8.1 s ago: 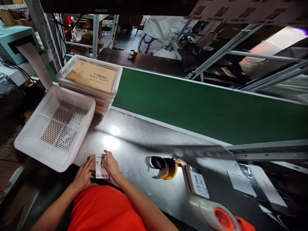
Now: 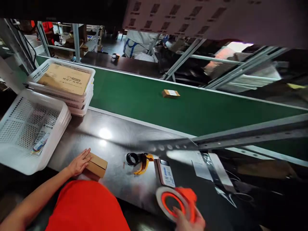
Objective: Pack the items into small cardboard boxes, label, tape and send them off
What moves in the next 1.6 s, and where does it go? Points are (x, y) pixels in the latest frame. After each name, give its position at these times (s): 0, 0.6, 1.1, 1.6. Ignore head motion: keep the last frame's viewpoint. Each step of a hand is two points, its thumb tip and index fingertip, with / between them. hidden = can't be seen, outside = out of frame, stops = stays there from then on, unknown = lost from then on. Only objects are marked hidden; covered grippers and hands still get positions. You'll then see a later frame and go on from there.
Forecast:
small cardboard box: (95, 167) (90, 161) (87, 160) (88, 164)
orange tape dispenser: (177, 203) (105, 167) (106, 169) (101, 167)
left hand: (87, 162)/(93, 156) (85, 159)/(90, 156) (90, 156)/(89, 164) (83, 152)/(83, 158)
right hand: (174, 194)/(182, 188) (110, 174)/(99, 163) (105, 176)/(96, 164) (101, 173)/(95, 162)

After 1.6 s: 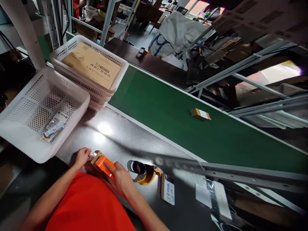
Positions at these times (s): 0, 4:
small cardboard box: (96, 162) (103, 159)
orange tape dispenser: (105, 166) (187, 224)
small item in clear plastic packet: (53, 130) (100, 162)
left hand: (92, 148)/(91, 154) (95, 157)/(98, 149)

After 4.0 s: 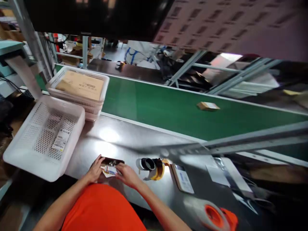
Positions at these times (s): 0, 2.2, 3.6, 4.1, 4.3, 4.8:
small cardboard box: (112, 166) (121, 174) (115, 176) (116, 178) (113, 180) (110, 171)
orange tape dispenser: (214, 216) (214, 216) hidden (152, 194) (119, 175) (123, 178)
left hand: (104, 167)/(105, 158) (107, 170)/(110, 159) (105, 172)/(111, 166) (109, 175)/(112, 168) (109, 175)/(113, 168) (113, 165)/(113, 171)

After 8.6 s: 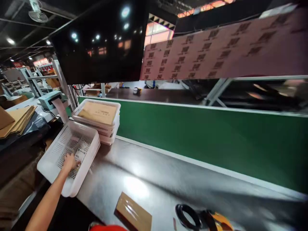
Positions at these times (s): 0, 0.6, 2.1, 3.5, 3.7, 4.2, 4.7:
small cardboard box: (133, 214) (133, 214) hidden (127, 212) stops
white shipping label: (79, 157) (116, 181) (137, 230) (137, 220) (130, 219) (128, 216) (129, 220)
left hand: (78, 158)/(75, 154) (107, 180)/(115, 165) (142, 209)/(140, 211) (110, 217)/(117, 219) (113, 218)/(122, 217) (115, 221)/(120, 219) (112, 218)/(118, 219)

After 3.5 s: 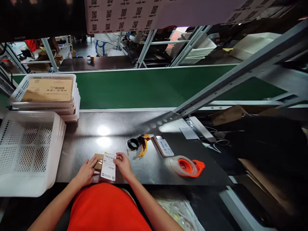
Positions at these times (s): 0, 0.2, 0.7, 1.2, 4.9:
left hand: (91, 177)/(97, 174) (93, 176)/(99, 170) (95, 177)/(99, 172) (93, 176)/(97, 173) outside
right hand: (113, 158)/(116, 155) (109, 160)/(110, 155) (108, 162)/(106, 152) (99, 158)/(100, 150) unknown

